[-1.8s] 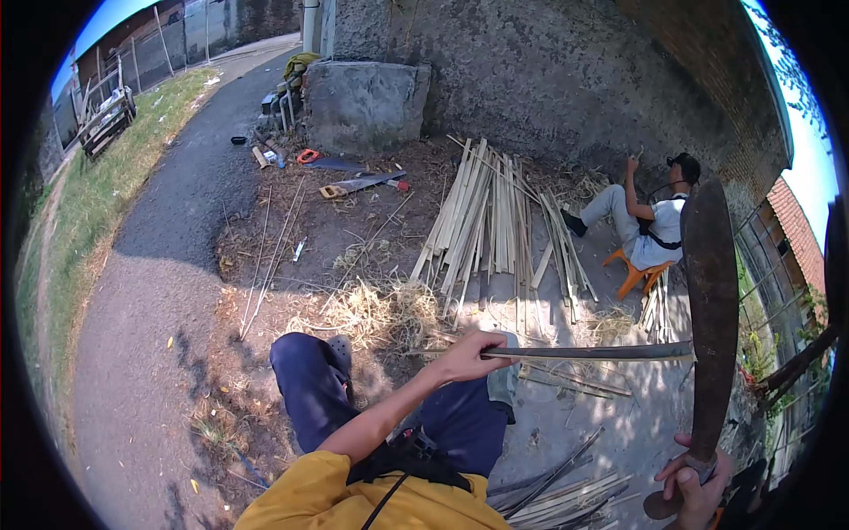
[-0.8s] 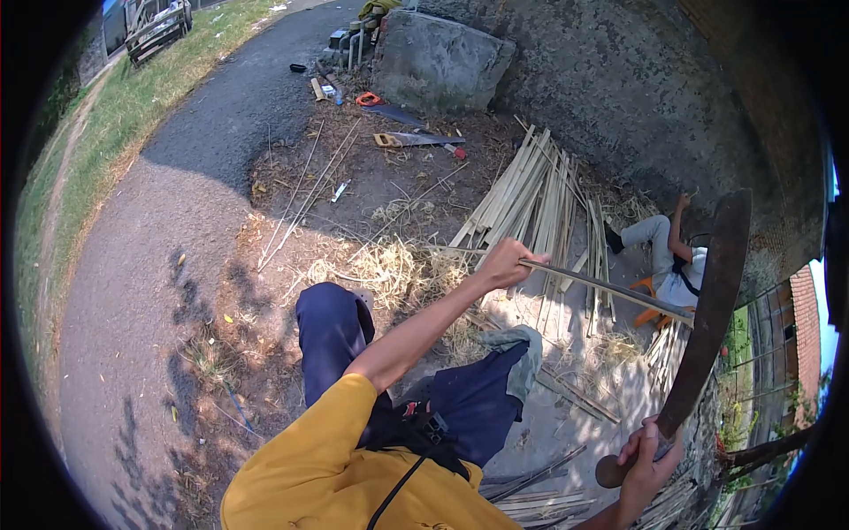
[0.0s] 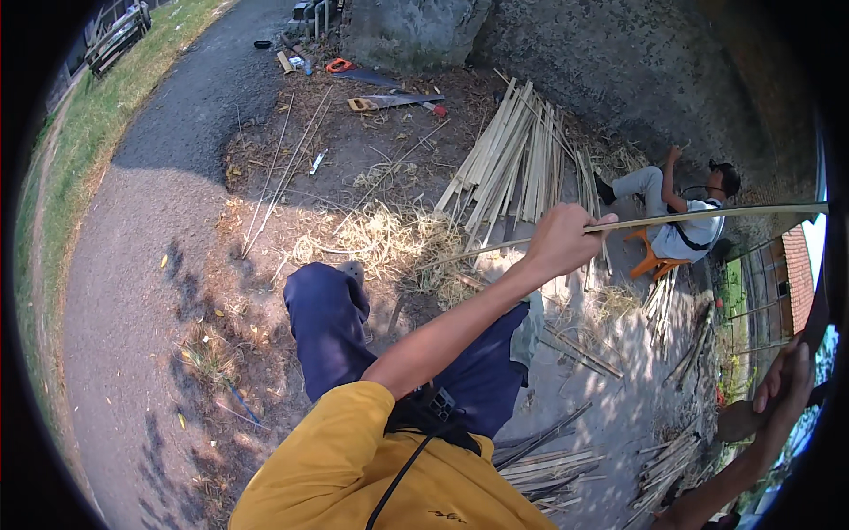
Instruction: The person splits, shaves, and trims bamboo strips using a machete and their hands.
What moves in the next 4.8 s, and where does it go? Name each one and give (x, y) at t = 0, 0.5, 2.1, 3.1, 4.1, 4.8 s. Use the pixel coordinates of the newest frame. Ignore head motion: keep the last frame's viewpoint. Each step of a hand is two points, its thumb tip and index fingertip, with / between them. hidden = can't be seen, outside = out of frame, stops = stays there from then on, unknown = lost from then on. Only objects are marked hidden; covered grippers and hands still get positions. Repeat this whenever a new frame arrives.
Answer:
rusty machete: (823, 298) hidden (750, 187) (792, 158) (723, 160) (623, 203)
long bamboo strip: (604, 227) (616, 191) (544, 199) (561, 165) (517, 164) (524, 237)
left hand: (606, 216)/(579, 238) (620, 191)/(590, 220) (438, 268)/(429, 234) (508, 229)/(486, 223) (455, 245)/(447, 249) (530, 295)/(530, 209)

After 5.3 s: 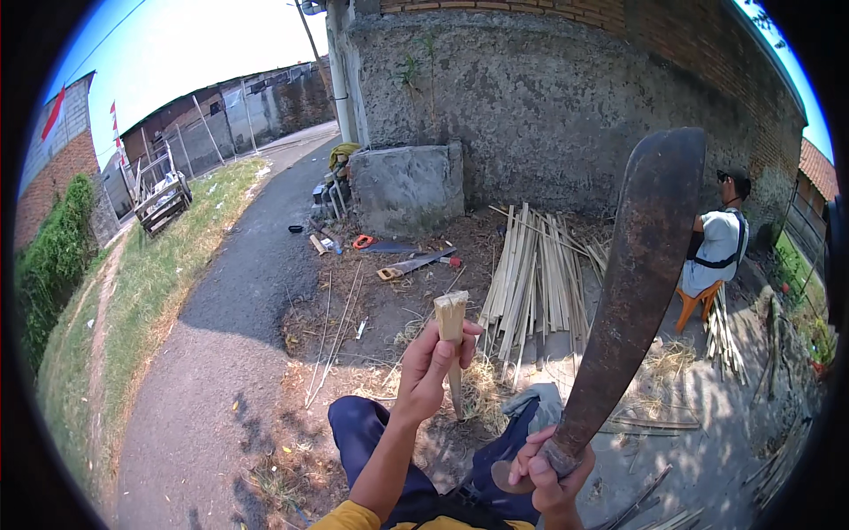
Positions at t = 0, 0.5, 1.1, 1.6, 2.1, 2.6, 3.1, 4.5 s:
rusty machete: (626, 311) (530, 277) (508, 282) (558, 184) (539, 195) (500, 268) (479, 314) (520, 301)
long bamboo strip: (452, 344) (469, 347) (481, 336) (497, 225) (509, 262) (480, 310) (462, 347) (489, 351)
left hand: (445, 335)/(472, 324) (462, 343)/(491, 333) (492, 351)/(507, 329) (508, 223)/(499, 259) (514, 256)/(510, 280) (501, 299)/(504, 312) (469, 345)/(486, 334) (500, 348)/(498, 344)
right hand: (534, 454)/(533, 433) (512, 452)/(520, 434) (523, 444)/(539, 423) (556, 222)/(559, 219) (547, 250)/(556, 250) (558, 309)/(570, 304) (531, 368)/(545, 359) (556, 349)/(570, 346)

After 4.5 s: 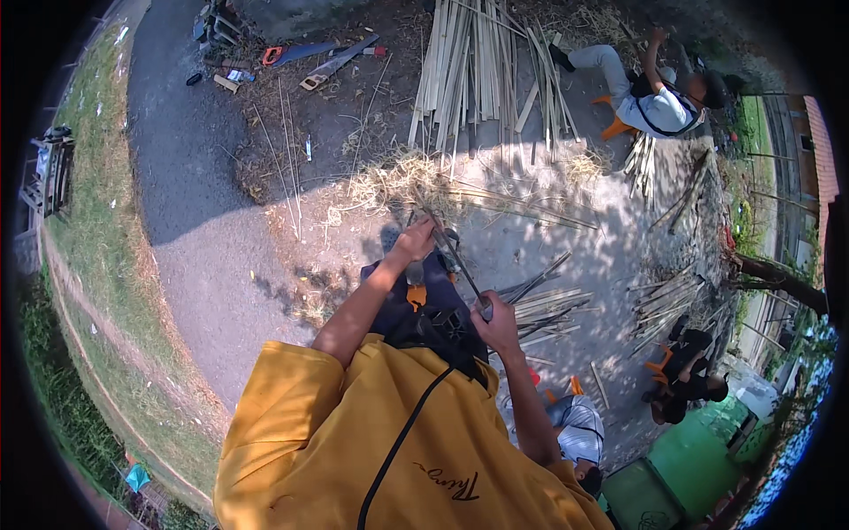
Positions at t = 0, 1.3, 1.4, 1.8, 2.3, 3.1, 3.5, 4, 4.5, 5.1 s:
rusty machete: (455, 256) (442, 253) (443, 253) (427, 246) (455, 237) (457, 248) (441, 200) (452, 201) (433, 220) (431, 215)
long bamboo strip: (432, 232) (424, 233) (425, 232) (385, 209) hidden hidden hidden (437, 221) (430, 221) (426, 215)
left hand: (439, 230)/(438, 223) (425, 235)/(432, 225) (425, 234)/(432, 226) (382, 221)/(378, 203) (465, 203)/(456, 187) (489, 187)/(486, 168) (402, 229)/(395, 198) (445, 217)/(431, 220) (448, 209)/(433, 222) (445, 201)/(428, 216)
right hand: (473, 305)/(480, 295) (470, 304)/(476, 295) (471, 304)/(476, 294) (461, 298)/(467, 288) (471, 277)/(474, 266) (471, 281)/(476, 267) (458, 262)/(463, 257) (463, 264)/(469, 264) (455, 281)/(462, 274) (453, 277)/(460, 270)

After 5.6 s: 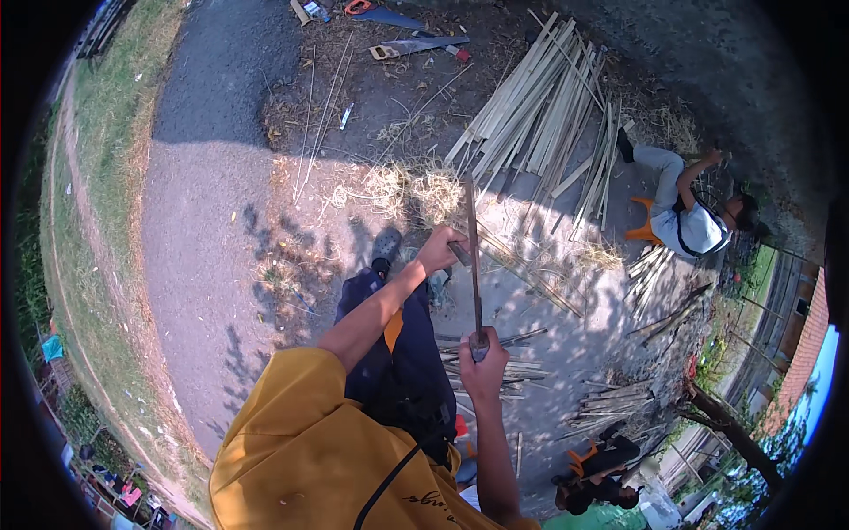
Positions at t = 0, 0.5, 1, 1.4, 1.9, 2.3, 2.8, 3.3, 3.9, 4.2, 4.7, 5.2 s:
rusty machete: (474, 265) (591, 269) (503, 242) (527, 250) (526, 243) (515, 224) (528, 223) (520, 223) (544, 239) (550, 247) (539, 259) (534, 256)
long bamboo strip: (459, 252) (527, 246) (479, 235) (491, 238) (496, 222) (478, 216) (494, 213) (492, 217) (487, 225) (491, 233) (483, 235) (478, 230)
left hand: (472, 241)/(453, 249) (528, 227)/(504, 246) (493, 204)/(474, 221) (496, 213)/(474, 235) (499, 200)/(482, 218) (480, 199)/(468, 218) (501, 196)/(479, 217) (496, 207)/(476, 215) (487, 211)/(464, 217) (484, 223)/(476, 220) (476, 222)/(465, 219) (472, 218)/(463, 216)
right hand: (465, 336)/(474, 334) (506, 343)/(508, 345) (478, 322)/(482, 324) (478, 334)/(484, 339) (477, 325)/(483, 330) (479, 306)/(485, 306) (499, 295)/(504, 300) (493, 302)/(499, 305) (501, 313)/(507, 318) (522, 325)/(527, 326) (501, 333)/(510, 337) (495, 332)/(505, 336)

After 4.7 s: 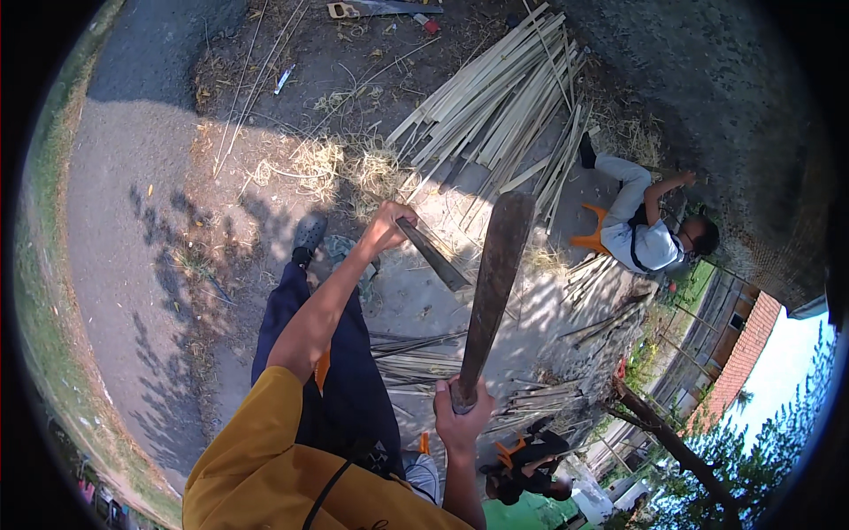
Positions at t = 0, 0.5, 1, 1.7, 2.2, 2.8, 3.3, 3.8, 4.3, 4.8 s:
rusty machete: (492, 291) (487, 288) (477, 281) (477, 263) (627, 328) (550, 264) (563, 252) (570, 267) (546, 258) (548, 265)
long bamboo strip: (421, 242) (416, 237) (416, 236) (414, 234) (488, 227) (456, 217) (464, 212) (470, 223) (454, 225) (455, 223)
left hand: (414, 225)/(401, 221) (410, 222)/(399, 218) (410, 218)/(397, 215) (405, 220)/(397, 218) (458, 224)/(452, 221) (429, 210)/(425, 210) (431, 202)/(431, 205) (437, 206)/(435, 212) (421, 214)/(424, 215) (422, 211)/(422, 214)
right hand: (440, 379)/(450, 384) (433, 378)/(445, 384) (429, 374)/(441, 379) (432, 358)/(441, 363) (505, 371)/(517, 368) (465, 318)/(476, 316) (486, 317)/(493, 321) (496, 336)/(502, 342) (475, 337)/(479, 342) (470, 319)/(478, 323)

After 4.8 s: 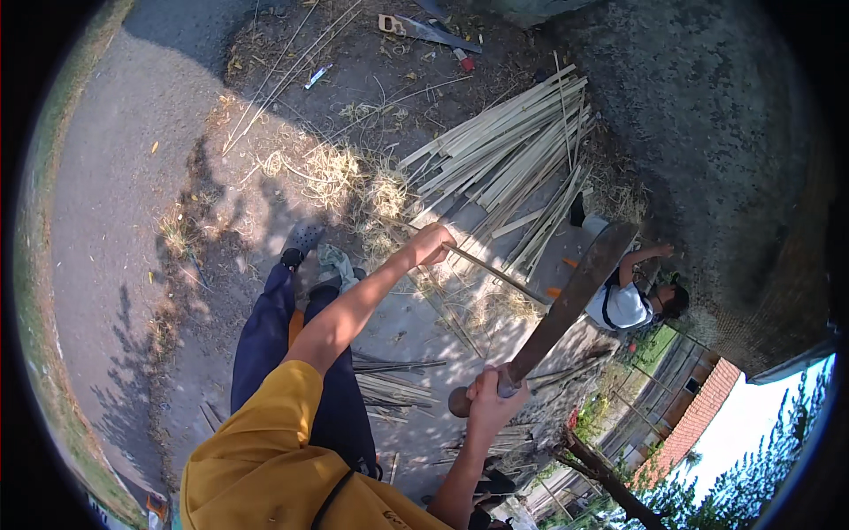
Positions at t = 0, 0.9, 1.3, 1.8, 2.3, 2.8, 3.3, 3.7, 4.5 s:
rusty machete: (564, 311) (670, 447) (710, 503) outside outside outside (679, 476) (623, 403) (432, 361)
long bamboo strip: (471, 260) (464, 342) (562, 364) (556, 394) (598, 511) outside (577, 523) (518, 451) (416, 383)
left hand: (443, 242)/(442, 245) (466, 323)/(463, 325) (482, 414)/(485, 410) (468, 438)/(471, 439) (468, 439)/(469, 436) outside (563, 522)/(588, 522) (505, 452)/(523, 451) (414, 383)/(417, 377)
right hand: (488, 349)/(495, 353) (568, 509)/(570, 505) outside outside outside outside (586, 521)/(584, 519) (534, 443)/(525, 455) (422, 421)/(428, 409)

